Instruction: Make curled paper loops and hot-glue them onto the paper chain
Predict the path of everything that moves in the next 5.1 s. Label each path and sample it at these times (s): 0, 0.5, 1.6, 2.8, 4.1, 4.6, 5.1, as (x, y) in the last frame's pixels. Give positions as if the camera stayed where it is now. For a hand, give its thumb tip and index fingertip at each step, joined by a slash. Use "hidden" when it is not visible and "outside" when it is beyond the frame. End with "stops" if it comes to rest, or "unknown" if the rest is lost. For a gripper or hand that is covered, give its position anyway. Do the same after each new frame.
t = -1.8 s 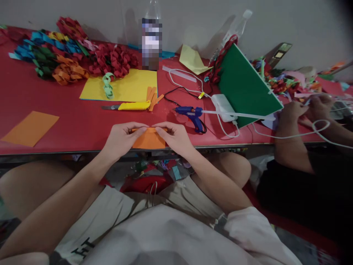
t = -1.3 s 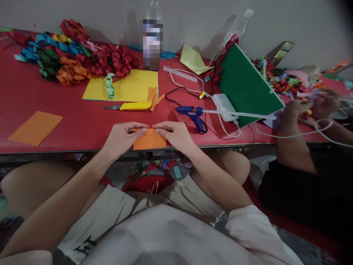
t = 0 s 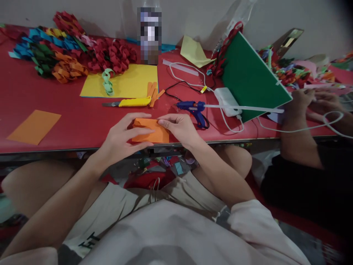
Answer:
left hand: (151, 145)/(153, 132) (148, 125)/(146, 120) (149, 130)/(149, 127) (152, 134)/(145, 111) (150, 126)/(147, 122) (153, 129)/(151, 128) (147, 124)/(148, 125)
right hand: (157, 121)/(156, 120) (156, 124)/(154, 122) (154, 130)/(152, 126) (159, 123)/(154, 124) (155, 129)/(150, 125) (150, 127)/(151, 132) (154, 126)/(150, 128)

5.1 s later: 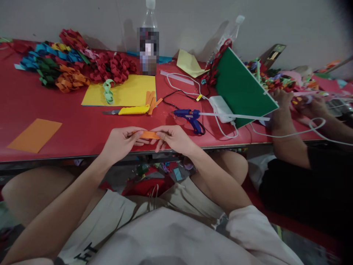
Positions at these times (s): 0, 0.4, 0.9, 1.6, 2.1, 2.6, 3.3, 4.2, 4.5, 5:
left hand: (146, 132)/(147, 132) (142, 126)/(143, 129) (145, 130)/(145, 133) (147, 133)/(147, 128) (145, 131)/(147, 130) (145, 131)/(145, 130) (146, 132)/(146, 131) (144, 133)/(147, 133) (147, 135)/(147, 136) (146, 142)/(149, 133)

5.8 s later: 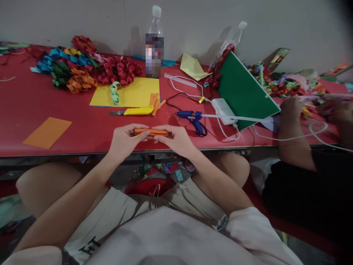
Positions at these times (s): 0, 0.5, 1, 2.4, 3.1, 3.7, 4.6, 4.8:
orange paper sheet: (151, 132) (151, 131) (153, 133) (152, 137) (153, 135) (154, 137) (151, 128) (149, 124)
left hand: (151, 132)/(148, 128) (149, 130)/(145, 131) (150, 130)/(149, 131) (152, 137)/(151, 138) (146, 133)/(146, 135) (145, 141)/(146, 139) (143, 134)/(145, 132) (145, 134)/(146, 132)
right hand: (155, 136)/(152, 129) (155, 132)/(152, 129) (155, 132)/(153, 132) (154, 137)/(153, 138) (163, 133)/(164, 139) (164, 144)/(160, 131) (196, 125)/(199, 121) (187, 123)/(189, 124)

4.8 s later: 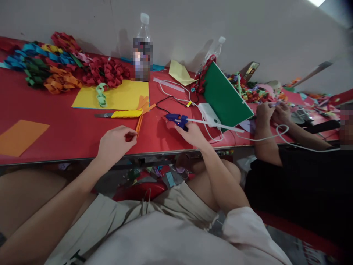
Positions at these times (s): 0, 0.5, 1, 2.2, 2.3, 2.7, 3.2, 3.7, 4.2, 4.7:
orange paper sheet: (138, 127) (143, 130) (149, 135) (147, 135) stops
blue hot glue gun: (178, 121) (174, 120) (176, 128) (164, 137) (165, 136) (173, 133) (179, 129) (181, 124) stops
left hand: (134, 138)/(135, 136) (138, 135)/(135, 135) (136, 142)/(141, 139) (136, 144)/(142, 140) (136, 143)/(141, 140) (136, 143)/(141, 140) (134, 143)/(140, 139) (132, 143)/(138, 137) (130, 147)/(140, 135) (129, 146)/(137, 134)
right hand: (176, 126)/(177, 127) (172, 128)/(172, 132) (174, 135)/(176, 139) (164, 143)/(169, 144) (166, 142)/(171, 144) (173, 139)/(179, 145) (178, 136)/(186, 145) (179, 130)/(179, 125) (158, 146)/(154, 141) (156, 141)/(152, 130)

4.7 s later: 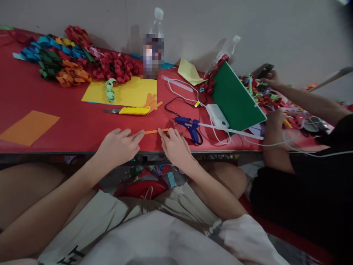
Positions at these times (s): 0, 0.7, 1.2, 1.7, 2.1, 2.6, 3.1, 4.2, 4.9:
orange paper sheet: (152, 132) (153, 132) (150, 136) (144, 136) (140, 131) (152, 145) (145, 135) (147, 141) (141, 134)
left hand: (136, 143)/(143, 132) (153, 133)/(150, 131) (151, 137)/(149, 136) (137, 133)/(137, 134) (133, 126)/(133, 127) (150, 143)/(153, 145) (143, 136)/(142, 135) (142, 140)/(138, 139) (123, 128)/(121, 129)
right hand: (163, 140)/(159, 129) (165, 140)/(163, 130) (153, 136)/(153, 138) (155, 136)/(153, 140) (149, 138)/(150, 141) (154, 131)/(147, 131) (147, 136)/(147, 133) (152, 142)/(157, 146) (158, 138)/(158, 140)

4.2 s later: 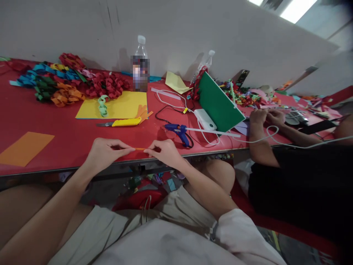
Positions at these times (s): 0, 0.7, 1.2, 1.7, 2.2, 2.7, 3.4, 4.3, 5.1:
orange paper sheet: (140, 149) (133, 143) (148, 118) (150, 123) (148, 119) stops
orange paper sheet: (25, 149) (25, 149) (25, 149) (29, 148) (92, 136) (134, 139) (137, 150) stops
left hand: (134, 148)/(131, 148) (116, 139)/(114, 140) (71, 126)/(70, 122) (46, 141)/(36, 136) (90, 141)/(94, 129) (125, 133)/(133, 132) (131, 141)/(134, 140) (136, 143)/(134, 142) (137, 145)/(136, 145)
right hand: (144, 150)/(150, 153) (149, 146)/(150, 147) (144, 121)/(150, 122) (140, 134)/(141, 130) (130, 146)/(125, 130) (149, 136)/(153, 138) (148, 145)/(139, 141) (142, 141)/(141, 142) (139, 144)/(139, 144)

